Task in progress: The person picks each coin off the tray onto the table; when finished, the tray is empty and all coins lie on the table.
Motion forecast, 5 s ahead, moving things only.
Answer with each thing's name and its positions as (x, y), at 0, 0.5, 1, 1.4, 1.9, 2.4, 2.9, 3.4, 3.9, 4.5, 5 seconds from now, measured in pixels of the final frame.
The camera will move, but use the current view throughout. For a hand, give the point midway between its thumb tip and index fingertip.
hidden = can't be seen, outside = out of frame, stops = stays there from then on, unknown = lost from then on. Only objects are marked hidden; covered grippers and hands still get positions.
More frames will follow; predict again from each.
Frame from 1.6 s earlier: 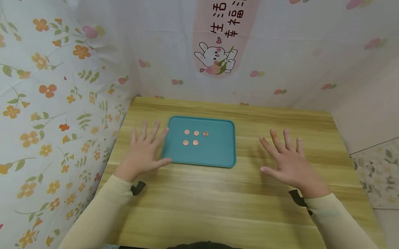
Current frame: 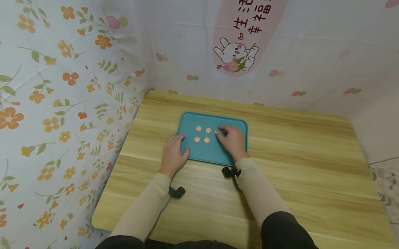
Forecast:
copper coin: (217, 131) (217, 131) (217, 132) (218, 132) (224, 131) (255, 132) (263, 136) (266, 135) (265, 136) (265, 136) hidden
right hand: (220, 130) (218, 131) (220, 133) (221, 133) (228, 131) (259, 132) (270, 135) (270, 135) (270, 136) (270, 135) (251, 128)

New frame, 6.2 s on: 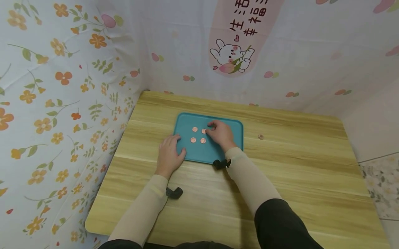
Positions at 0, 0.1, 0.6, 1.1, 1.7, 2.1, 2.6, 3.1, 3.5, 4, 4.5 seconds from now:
copper coin: (204, 131) (204, 131) (204, 131) (205, 131) (207, 128) (238, 126) (264, 132) (272, 138) (274, 138) (273, 138) hidden
right hand: (209, 128) (208, 129) (205, 131) (206, 132) (210, 128) (240, 125) (267, 131) (276, 136) (277, 138) (277, 138) (272, 130)

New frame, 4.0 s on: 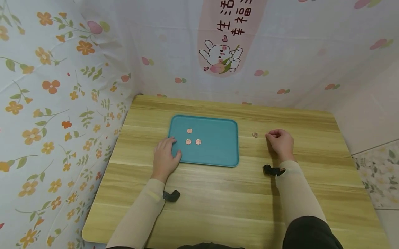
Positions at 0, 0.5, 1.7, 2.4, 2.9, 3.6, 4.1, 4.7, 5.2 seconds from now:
copper coin: (190, 131) (190, 131) (190, 131) (190, 131) (190, 131) (193, 129) (229, 115) (267, 129) (280, 136)
right hand: (271, 135) (265, 127) (200, 128) (190, 131) (192, 131) (196, 130) (232, 115) (270, 129) (285, 135)

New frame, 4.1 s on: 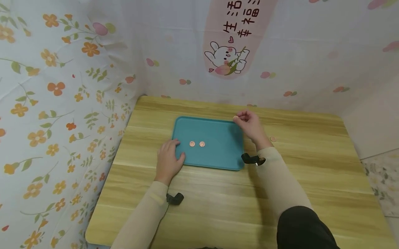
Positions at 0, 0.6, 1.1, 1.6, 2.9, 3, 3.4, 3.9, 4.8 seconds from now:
copper coin: (234, 118) (273, 132) (286, 140) (289, 139) stops
right hand: (237, 117) (275, 131) (291, 138) (293, 138) (198, 140) (195, 141) (191, 145) stops

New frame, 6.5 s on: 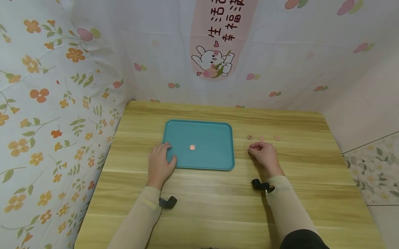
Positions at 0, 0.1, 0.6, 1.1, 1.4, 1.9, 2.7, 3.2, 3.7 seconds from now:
copper coin: (192, 147) (192, 147) (192, 147) (192, 147) (192, 147) (191, 147) (190, 149) (191, 148) (205, 148)
right hand: (252, 149) (252, 149) (252, 150) (225, 139) (195, 145) (192, 148) (191, 150) (193, 150) (208, 148)

